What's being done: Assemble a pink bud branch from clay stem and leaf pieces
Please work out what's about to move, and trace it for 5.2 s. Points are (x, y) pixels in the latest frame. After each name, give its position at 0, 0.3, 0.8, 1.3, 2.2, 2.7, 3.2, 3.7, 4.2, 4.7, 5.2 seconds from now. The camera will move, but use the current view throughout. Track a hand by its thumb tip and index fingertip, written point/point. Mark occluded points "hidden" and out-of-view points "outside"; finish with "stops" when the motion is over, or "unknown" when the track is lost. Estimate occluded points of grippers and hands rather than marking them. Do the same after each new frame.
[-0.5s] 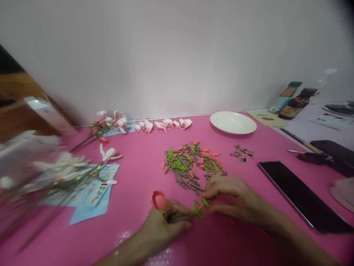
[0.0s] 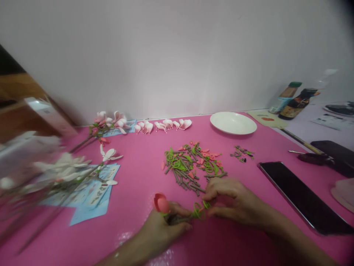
brown branch with pink bud: (172, 219) (172, 220) (172, 220) (172, 220) (172, 219) (174, 220) (171, 219) (168, 210) (161, 200) (160, 196) (153, 197)
green spiral leaf piece: (200, 210) (200, 210) (200, 210) (200, 210) (197, 210) (198, 212) (197, 208) (199, 202) (195, 199) (188, 202) (186, 205)
left hand: (191, 227)/(192, 220) (192, 226)/(193, 219) (191, 228)/(193, 221) (190, 226)/(194, 220) (191, 225)/(193, 219) (189, 227)/(194, 223) (191, 224)/(189, 212) (186, 214)/(182, 207) (176, 208)/(180, 195) (179, 202)/(185, 199) (178, 197)/(179, 220)
right hand: (205, 215)/(207, 205) (205, 215)/(208, 206) (203, 216)/(209, 207) (202, 219)/(209, 209) (202, 214)/(201, 212) (201, 216)/(201, 214) (201, 213)/(198, 206) (202, 206)/(201, 197) (200, 203)/(199, 194) (193, 210)/(192, 200) (192, 209)/(189, 203)

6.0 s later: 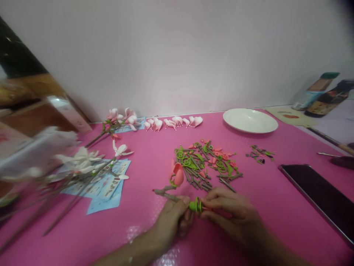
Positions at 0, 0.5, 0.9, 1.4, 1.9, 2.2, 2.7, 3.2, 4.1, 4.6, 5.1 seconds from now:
brown branch with pink bud: (165, 194) (164, 194) (165, 195) (171, 196) (173, 233) (174, 245) (180, 254) (182, 253) (182, 233) (189, 234) (187, 233)
green spiral leaf piece: (196, 206) (197, 203) (199, 202) (207, 198) (209, 214) (207, 219) (207, 225) (207, 226) (197, 198) stops
left hand: (191, 196)/(185, 219) (189, 193)/(186, 218) (186, 193)/(191, 225) (191, 216)/(198, 200) (198, 216)/(210, 238) (205, 235)/(207, 249) (209, 236)/(209, 250) (215, 233)/(212, 253) (194, 207)/(201, 211) (197, 206)/(201, 210) (194, 201)/(200, 212)
right hand: (203, 211)/(203, 214) (204, 209)/(201, 203) (205, 215)/(201, 194) (213, 204)/(208, 191) (213, 219)/(207, 200) (212, 228)/(204, 204) (213, 229)/(203, 216) (214, 231)/(205, 218) (227, 168)/(230, 154) (225, 171)/(225, 156) (229, 169)/(222, 168)

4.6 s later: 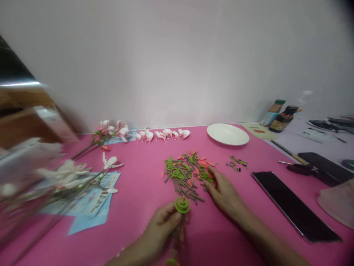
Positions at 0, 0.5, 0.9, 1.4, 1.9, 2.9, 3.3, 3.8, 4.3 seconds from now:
brown branch with pink bud: (176, 240) (174, 240) (170, 242) (165, 240) (165, 238) (170, 248) (171, 250) (171, 252) (171, 254)
green spiral leaf piece: (183, 205) (183, 204) (181, 203) (178, 204) (178, 205) (185, 211) (187, 213) (187, 214) (189, 216)
small pink oval bud piece: hidden hidden hidden hidden (193, 155) (193, 193) (199, 202) (200, 206) (200, 209)
left hand: (183, 213)/(187, 217) (180, 208)/(186, 218) (177, 204)/(182, 213) (175, 199)/(183, 214) (176, 201)/(182, 215) (182, 210)/(183, 223) (183, 212)/(184, 228) (184, 211)/(184, 229) (187, 215)/(189, 226)
right hand: (208, 179)/(208, 165) (211, 177)/(206, 176) (212, 175)/(208, 171) (207, 174)/(202, 165) (199, 161)/(191, 159) (196, 196)/(192, 188) (203, 203)/(199, 198) (202, 206)/(200, 204) (199, 210)/(204, 211)

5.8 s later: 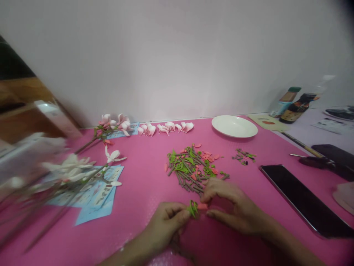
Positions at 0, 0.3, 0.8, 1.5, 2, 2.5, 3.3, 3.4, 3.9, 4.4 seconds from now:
small pink oval bud piece: (202, 207) (202, 207) (201, 205) (197, 198) (196, 198) (199, 202) stops
pink frilly stamen piece: hidden hidden (215, 170) (205, 176) (203, 195) (204, 200) (206, 203) (205, 202) stops
left hand: (190, 209)/(193, 219) (192, 210)/(194, 220) (189, 207)/(193, 219) (187, 203)/(192, 215) (186, 203)/(185, 223) (188, 205)/(195, 219) (189, 208)/(193, 221) (188, 207)/(191, 222) (187, 205)/(194, 217) (187, 206)/(193, 218)
right hand: (206, 212)/(205, 204) (203, 209)/(207, 208) (218, 168)/(216, 170) (208, 178)/(210, 183) (203, 201)/(205, 195) (205, 207)/(205, 198) (205, 210)/(205, 202) (205, 207)/(203, 200) (207, 202)/(204, 195) (207, 203)/(204, 198)

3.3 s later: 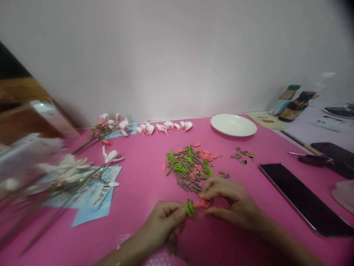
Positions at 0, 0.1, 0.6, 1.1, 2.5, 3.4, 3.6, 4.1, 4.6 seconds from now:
right hand: (203, 210)/(203, 203) (203, 207)/(201, 201) (205, 203)/(201, 195) (205, 203)/(202, 198) (207, 207)/(203, 203) (206, 208)/(202, 202) (205, 210)/(202, 203) (203, 209)/(200, 202) (204, 204)/(197, 187)

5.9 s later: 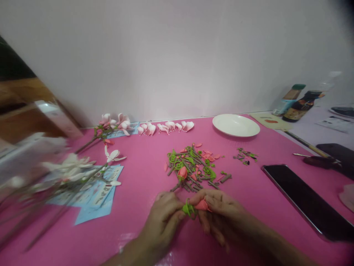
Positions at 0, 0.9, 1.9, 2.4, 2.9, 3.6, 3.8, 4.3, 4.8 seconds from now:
brown branch with pink bud: (173, 190) (164, 187) (167, 185) (167, 181) (168, 174) (172, 188) (173, 196) (172, 220) (177, 237)
green spiral leaf piece: (189, 210) (188, 210) (187, 209) (166, 201) (162, 192) (160, 189) (157, 186) (165, 186) (180, 196)
small pink oval bud piece: (199, 207) (200, 210) (198, 209) (173, 193) (167, 182) (162, 179) (159, 175) (168, 176) (184, 188)
pink frilly stamen piece: (205, 205) (206, 208) (203, 208) (175, 191) (168, 180) (163, 176) (160, 172) (169, 172) (187, 185)
left hand: (185, 211)/(191, 218) (181, 214)/(191, 211) (182, 214)/(191, 212) (167, 204)/(168, 196) (161, 194)/(164, 190) (156, 189)/(164, 200) (153, 185)/(162, 194) (161, 182)/(169, 198) (177, 196)/(183, 207)
right hand: (202, 197)/(192, 206) (205, 203)/(194, 209) (202, 201)/(195, 208) (218, 166)/(217, 166) (206, 174)/(201, 172) (206, 178)/(202, 178) (205, 178)/(201, 176) (205, 176)/(205, 178) (205, 177)/(203, 179)

